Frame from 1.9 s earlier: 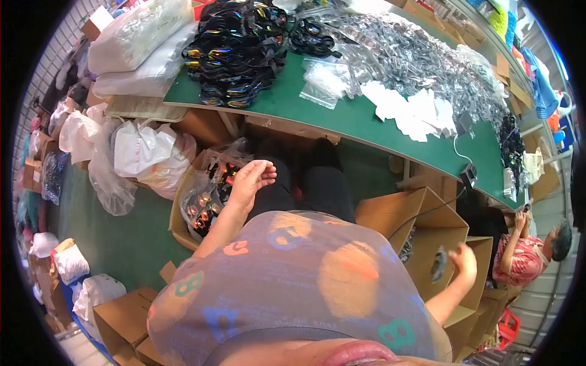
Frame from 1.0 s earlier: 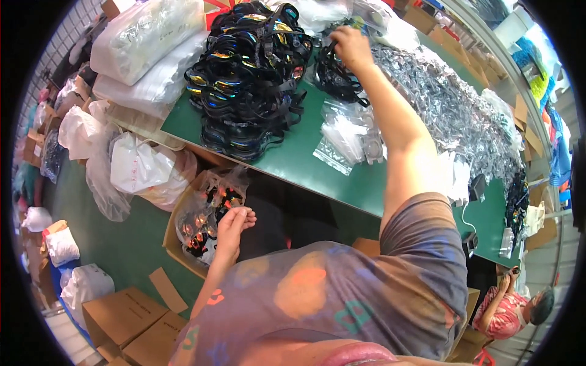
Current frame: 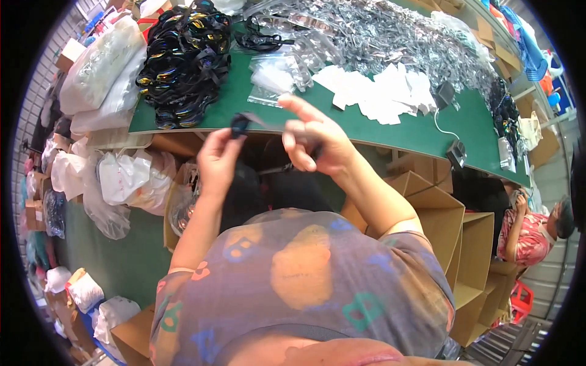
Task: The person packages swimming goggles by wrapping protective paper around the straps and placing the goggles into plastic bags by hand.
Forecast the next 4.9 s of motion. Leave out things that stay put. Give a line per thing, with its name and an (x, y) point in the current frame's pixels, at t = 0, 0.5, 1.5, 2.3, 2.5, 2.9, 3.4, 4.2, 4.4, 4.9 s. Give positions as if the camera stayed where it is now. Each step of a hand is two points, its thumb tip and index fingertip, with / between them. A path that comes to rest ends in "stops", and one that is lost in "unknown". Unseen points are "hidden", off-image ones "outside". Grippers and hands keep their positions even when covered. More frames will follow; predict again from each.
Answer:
black swimming goggles with mirrored lenses: (245, 124) (249, 171) (241, 167) (240, 143) (231, 148) (195, 143) (240, 173) (274, 157) (275, 163) (265, 163)
clear plastic lens insert: hidden hidden (318, 56) (235, 134) (225, 135) (233, 149) (240, 162) (271, 144) (274, 152) (263, 151)
small zip packet of accessories: hidden hidden hidden hidden hidden hidden (371, 73) (276, 173) (276, 177) (268, 180)
left hand: (239, 139)/(237, 131) (245, 170)/(257, 172) (240, 170)/(248, 168) (247, 147)/(248, 142) (234, 148)/(238, 138) (192, 142)/(190, 135) (243, 174)/(243, 173) (270, 154)/(280, 152) (281, 175)/(283, 160) (266, 179)/(272, 167)
right hand: (303, 126)/(280, 103) (305, 98)/(304, 90) (334, 59)/(333, 59) (252, 153)/(262, 154) (261, 145)/(261, 153) (282, 159)/(272, 146) (368, 75)/(368, 71) (280, 166)/(282, 162) (283, 169)/(286, 165) (348, 103)/(349, 96)

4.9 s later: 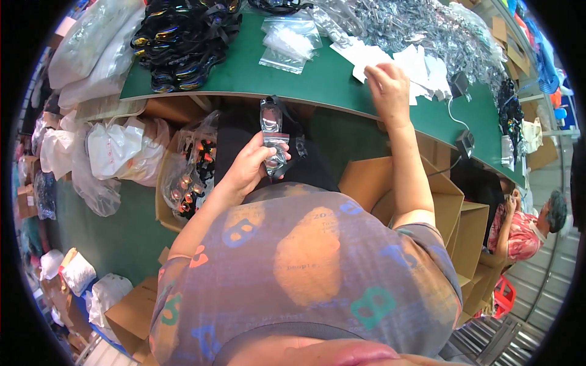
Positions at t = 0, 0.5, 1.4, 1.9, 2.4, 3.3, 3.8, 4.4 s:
black swimming goggles with mirrored lenses: (273, 133) (274, 132) (276, 134) (281, 135) (271, 138) (267, 113) (268, 120) (254, 167)
white paper strip: hidden hidden (414, 49) (306, 154) (270, 140) (268, 131) (269, 135) (255, 173)
left hand: (273, 150)/(280, 137) (274, 150)/(281, 137) (276, 150)/(282, 137) (280, 147)/(290, 132) (277, 148)/(282, 137) (276, 141)/(282, 130) (273, 148)/(279, 134) (256, 163)/(273, 158)
right hand: (368, 75)/(370, 68) (370, 71)/(375, 66) (408, 44)/(408, 50) (289, 130)/(294, 135) (275, 112)/(278, 107) (267, 88)/(270, 72) (267, 90)/(267, 88) (275, 135)/(259, 126)

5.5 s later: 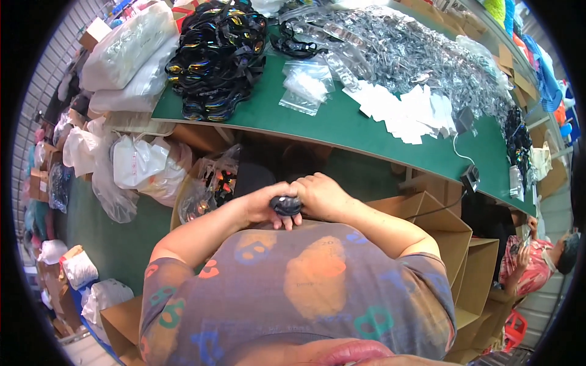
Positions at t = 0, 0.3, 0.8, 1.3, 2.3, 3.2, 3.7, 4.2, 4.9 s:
black swimming goggles with mirrored lenses: (286, 205) (391, 146) (373, 157) (324, 167) (313, 172) (312, 169) (307, 177) (314, 177) (305, 175)
white paper strip: hidden hidden hidden (313, 164) (305, 160) (305, 157) (300, 165) (305, 165) hidden
clear zip bag: hidden (303, 96) (301, 140) (279, 178) (279, 194) (282, 190) (280, 189) (287, 202) (284, 181)
left hand: (293, 188)/(300, 211) (289, 130)/(290, 109) (269, 166)/(271, 160) (278, 175)/(277, 179) (281, 183)/(279, 187) (281, 187)/(281, 183) (283, 189)/(283, 187) (283, 194)/(281, 185) (274, 180)/(276, 176)
right hand: (301, 205)/(299, 194) (363, 156)/(372, 155) (348, 167)/(358, 158) (300, 199)/(305, 185) (288, 186)/(291, 178) (288, 185)/(291, 176) (289, 189)/(291, 178) (295, 195)/(296, 187) (295, 195)/(305, 182)

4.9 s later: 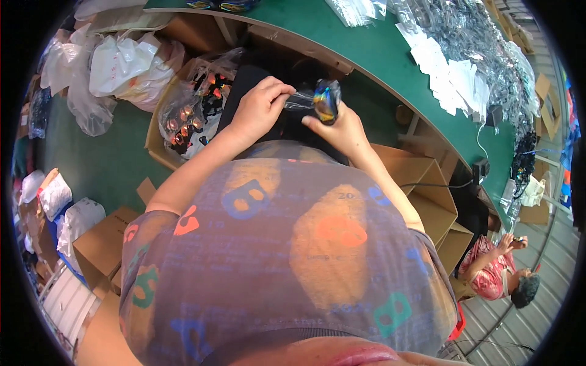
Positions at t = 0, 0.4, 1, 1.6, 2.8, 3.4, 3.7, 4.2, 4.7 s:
black swimming goggles with mirrored lenses: (326, 101) (315, 119) (301, 108) (327, 125) (285, 106) (260, 121) (258, 120) (269, 102) (283, 120)
clear zip bag: (299, 102) (312, 109) (279, 90) (322, 96) (284, 101) (248, 104) (249, 106) (266, 86) (279, 99)
left hand: (287, 97)/(290, 93) (302, 105)/(301, 101) (293, 118)/(290, 116) (312, 117)/(311, 118) (299, 107)/(301, 104) (251, 96)/(259, 102) (243, 96)/(259, 103) (260, 105)/(259, 98) (271, 118)/(276, 116)
right hand: (308, 121)/(322, 109) (314, 139)/(330, 128) (298, 120)/(293, 124) (323, 125)/(317, 127) (283, 107)/(274, 100) (269, 137)/(260, 126) (264, 132)/(261, 118) (271, 124)/(275, 110) (282, 136)/(285, 124)

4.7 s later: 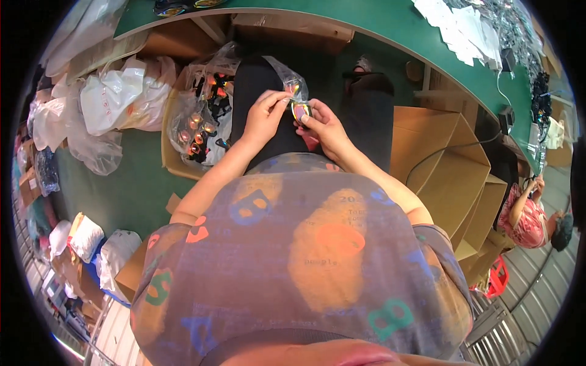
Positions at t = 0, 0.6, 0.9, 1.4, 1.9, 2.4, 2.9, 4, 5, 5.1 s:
black swimming goggles with mirrored lenses: (299, 102) (306, 92) (303, 98) (312, 98) (312, 101) (323, 118) (309, 134) (309, 144) (300, 146) (294, 144)
clear zip bag: (288, 81) (296, 77) (291, 89) (306, 93) (306, 98) (325, 116) (308, 131) (307, 142) (300, 141) (294, 141)
left hand: (286, 102)/(291, 99) (297, 106)/(300, 104) (299, 109)/(302, 108) (309, 121)/(307, 118) (318, 126)/(313, 121) (316, 132)/(304, 130) (295, 134)/(286, 130) (298, 136)/(297, 133) (289, 153)/(288, 146) (289, 158)/(285, 150)
right hand: (303, 118)/(302, 104) (321, 105)/(320, 94) (320, 104)/(318, 98) (322, 114)/(323, 104) (325, 112)/(324, 115) (329, 123)/(331, 122) (315, 102)/(296, 127) (318, 114)/(301, 133) (310, 112)/(294, 130) (305, 113)/(289, 129)

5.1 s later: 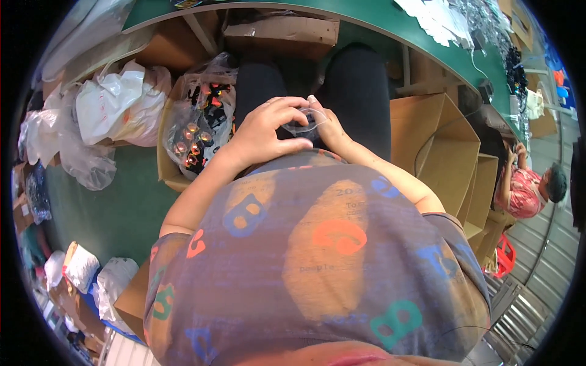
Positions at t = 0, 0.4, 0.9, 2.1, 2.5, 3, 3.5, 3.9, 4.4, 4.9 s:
black swimming goggles with mirrored lenses: (305, 125) (324, 136) (350, 131) (343, 114) (341, 115) (335, 113) (337, 113) stops
clear zip bag: (305, 123) (325, 130) (352, 122) (344, 105) (340, 104) (336, 102) stops
left hand: (305, 134)/(300, 126) (328, 132)/(323, 129) (355, 112)/(349, 109) (335, 95)/(329, 90) (339, 113)/(343, 89) (333, 104)/(335, 88) (336, 105)/(334, 92) (340, 104)/(338, 90) (344, 107)/(339, 89) (348, 108)/(342, 85)
right hand: (311, 98)/(295, 118) (323, 94)/(299, 116) (365, 112)/(359, 103) (362, 95)/(354, 97) (361, 92)/(354, 94) (364, 98)/(360, 90) (359, 94)/(355, 96) (359, 95)/(357, 94) (357, 96)/(355, 94) (353, 95)/(350, 94)

